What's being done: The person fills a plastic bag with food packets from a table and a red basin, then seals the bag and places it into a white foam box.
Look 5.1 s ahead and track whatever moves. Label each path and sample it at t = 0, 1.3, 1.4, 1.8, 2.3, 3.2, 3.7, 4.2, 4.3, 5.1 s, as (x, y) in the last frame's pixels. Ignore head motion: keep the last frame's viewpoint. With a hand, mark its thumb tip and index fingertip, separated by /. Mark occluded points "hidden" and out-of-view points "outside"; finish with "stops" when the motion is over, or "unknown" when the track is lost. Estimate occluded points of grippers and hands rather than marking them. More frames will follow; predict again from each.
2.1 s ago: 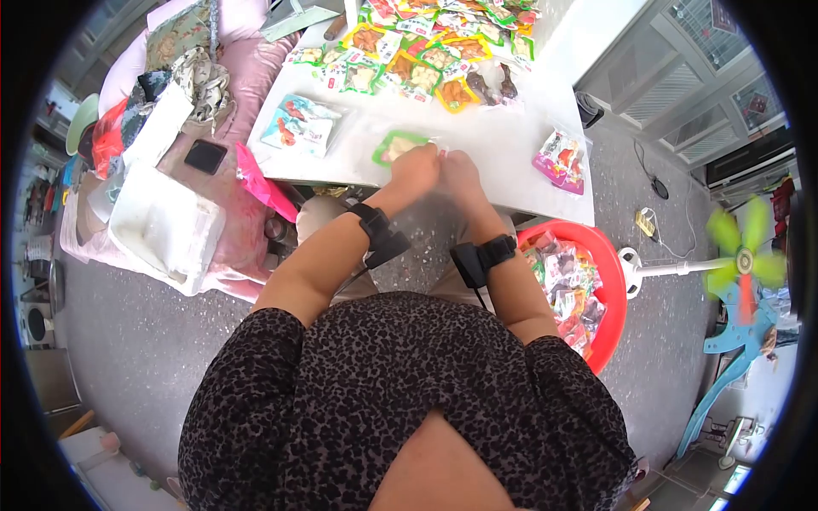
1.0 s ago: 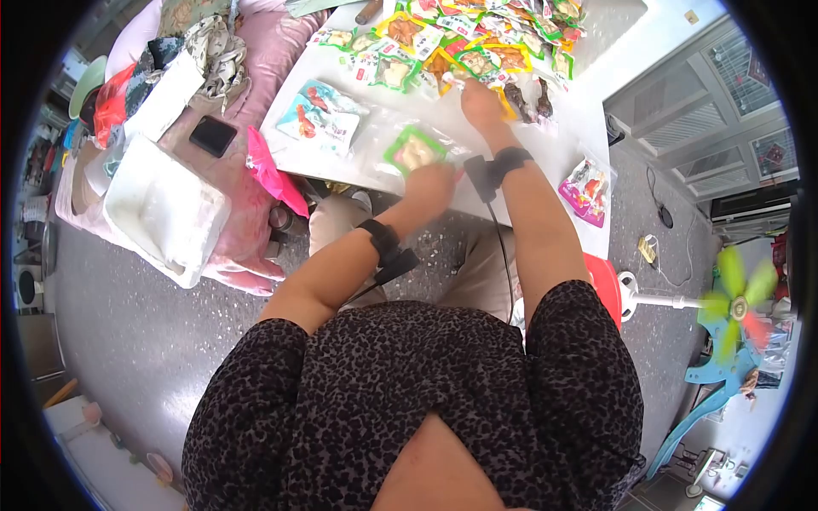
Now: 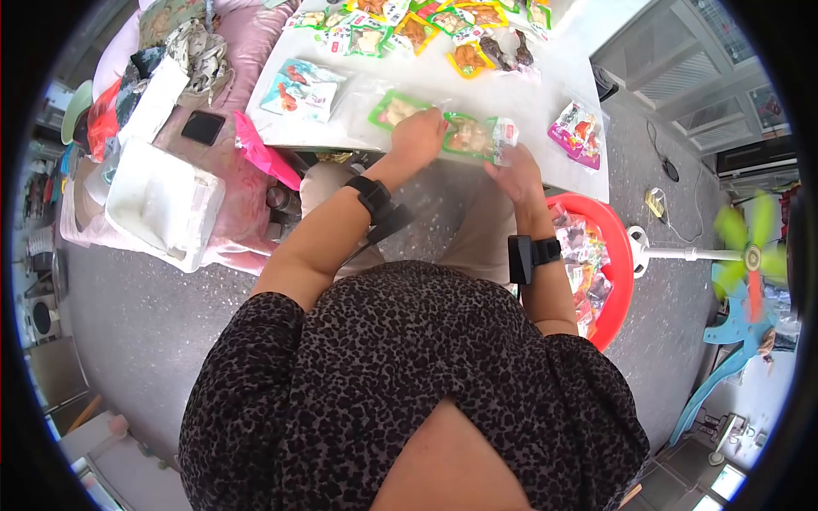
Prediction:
clear plastic zip bag: (394, 112) (391, 115) (389, 114) (385, 110) (382, 103) (369, 108) (383, 107) stops
narrow green snack packet: (478, 135) (458, 130) (465, 137) (508, 96) stops
small green and white snack packet: (357, 41) (357, 41) (357, 41) (357, 41) (357, 41) (349, 39) (425, 49) (419, 62) stops
left hand: (443, 122)/(434, 124) (441, 137)/(439, 131) (438, 132)/(435, 129) (435, 123)/(424, 128) (429, 122)/(427, 123) (423, 131)/(420, 130) stops
right hand: (507, 146)/(500, 138) (470, 147)/(464, 136) (483, 144)/(477, 136) (510, 120)/(507, 125) (506, 79)/(511, 82) (371, 37)/(379, 35) (461, 63)/(463, 59) (442, 93)/(443, 92) (457, 83)/(458, 83) (463, 40)/(463, 35)

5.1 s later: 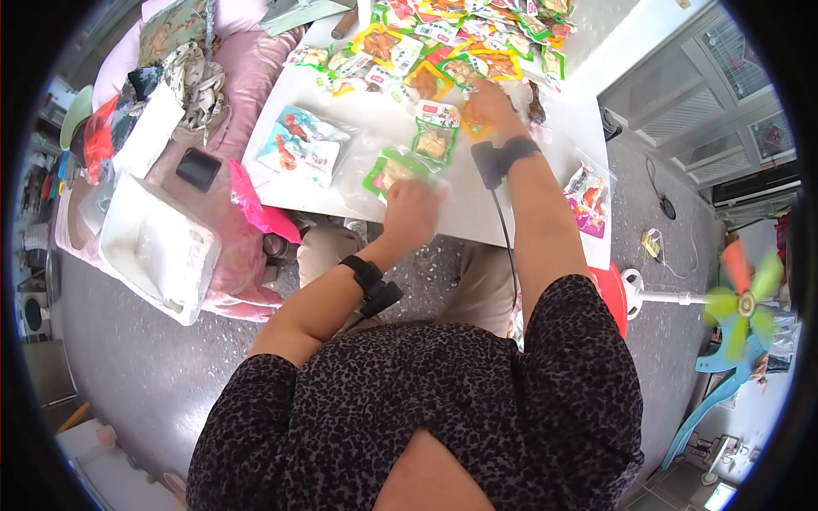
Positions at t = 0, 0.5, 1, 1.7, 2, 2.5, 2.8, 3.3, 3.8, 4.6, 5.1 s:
clear plastic zip bag: (392, 174) (393, 175) (389, 174) (385, 173) (387, 175) (393, 175) (391, 181) (393, 187) stops
orange snack packet: (427, 83) (423, 76) (442, 86) (460, 97) (461, 100) stops
large green packet of pale snacks: hidden hidden hidden hidden (413, 87) (464, 145) (457, 145) (501, 170) (471, 220) (427, 215) (426, 212)
left hand: (432, 207)/(445, 192) (435, 207)/(445, 195) (436, 208)/(441, 197) (435, 208)/(434, 200) (434, 205)/(439, 195) (435, 204)/(442, 196) (444, 203)/(441, 202) (442, 206)/(435, 206) (434, 202)/(431, 205) (446, 216)/(440, 215) (451, 222)/(444, 220)
right hand: (475, 95)/(475, 88) (424, 95)/(427, 85) (409, 115)/(413, 106) (411, 92)/(411, 89) (442, 105)/(441, 103) (507, 143)/(504, 135) (483, 162)/(486, 155) (527, 185)/(527, 172) (494, 257)/(491, 257) (444, 251)/(437, 243) (467, 242)/(466, 225)

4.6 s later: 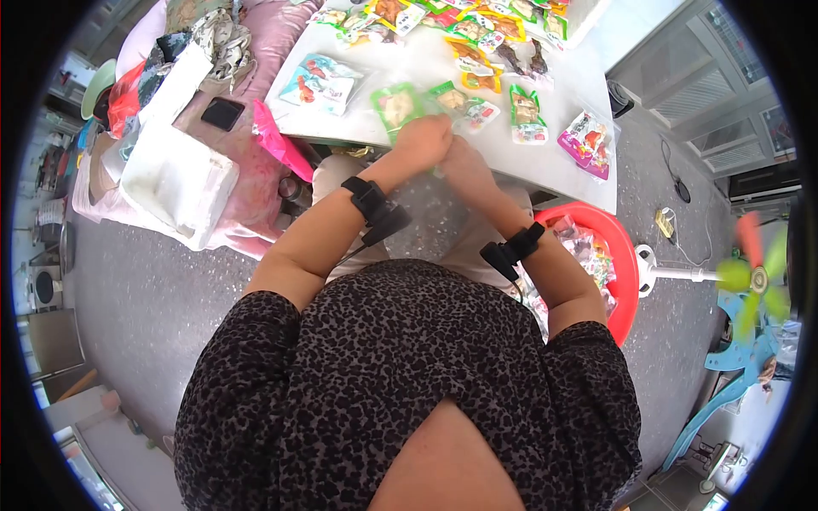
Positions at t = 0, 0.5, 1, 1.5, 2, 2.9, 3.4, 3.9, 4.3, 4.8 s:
large green packet of pale snacks: (431, 134) (431, 135) (423, 121) (394, 116) (392, 110) stops
large green packet of pale snacks: hidden hidden hidden hidden hidden (423, 3) (435, 11) (478, 73) (444, 84) (441, 87)
right hand: (446, 169)/(440, 161) (469, 163)/(469, 148) (454, 145)/(450, 133) (428, 143)/(426, 139) (452, 137)/(453, 139) (436, 16)/(433, 13) (436, 22)/(437, 22) (472, 66)/(475, 68) (471, 81)/(472, 76) (441, 58)/(448, 44)

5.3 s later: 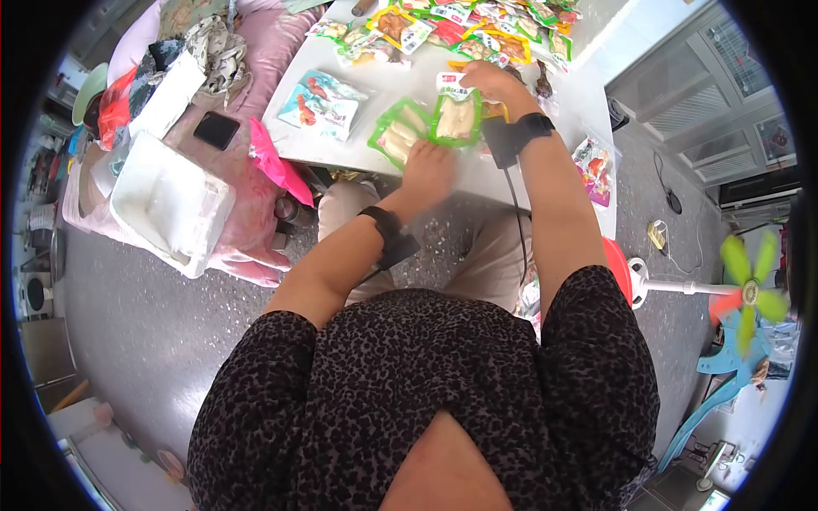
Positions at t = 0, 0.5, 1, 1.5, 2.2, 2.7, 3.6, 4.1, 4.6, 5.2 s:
clear plastic zip bag: (401, 133) (402, 133) (404, 132) (407, 136) (412, 134) (418, 134) (416, 188) (485, 271) (560, 301) (549, 282)
large green packet of pale snacks: (456, 110) (528, 161) (512, 179) (484, 161) (432, 135) (435, 139) (425, 199) (489, 281) (554, 291) (549, 279)
left hand: (447, 170)/(449, 162) (462, 158)/(457, 160) (461, 159)/(455, 160) (469, 167)/(461, 166) (462, 190)/(461, 178) (430, 187)/(438, 178) (417, 187)/(429, 188) (504, 275)/(509, 272) (447, 233)/(447, 235) (415, 233)/(413, 236)
right hand: (461, 86)/(463, 80) (559, 175)/(556, 166) (550, 196)/(546, 182) (500, 179)/(500, 167) (455, 179)/(451, 171) (503, 184)/(505, 178) (503, 222)/(505, 212) (549, 308)/(551, 298) (591, 324)/(589, 325) (637, 299)/(637, 298)

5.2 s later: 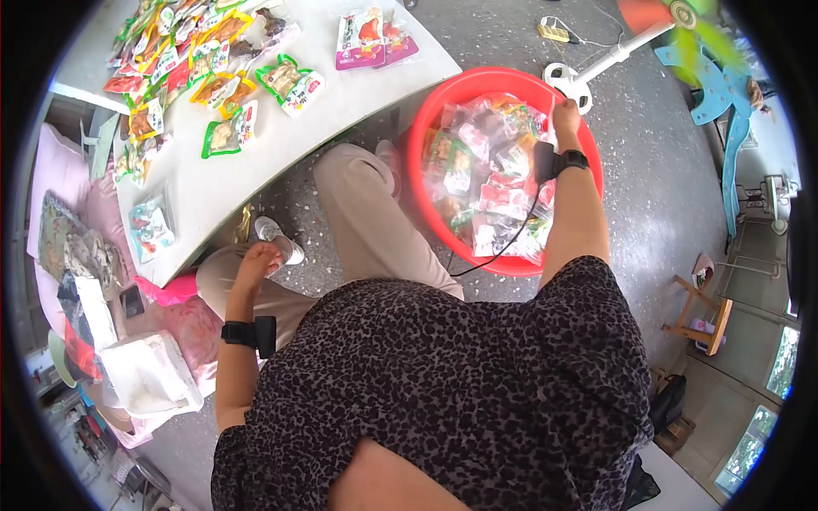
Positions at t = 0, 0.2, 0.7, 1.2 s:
left hand: (272, 248)/(275, 251) (274, 249)/(277, 250) (210, 273)/(211, 269) (148, 362)/(140, 362)
right hand: (560, 102)/(560, 102) (476, 111)/(475, 111) (352, 167)/(352, 157) (313, 203)/(304, 195)

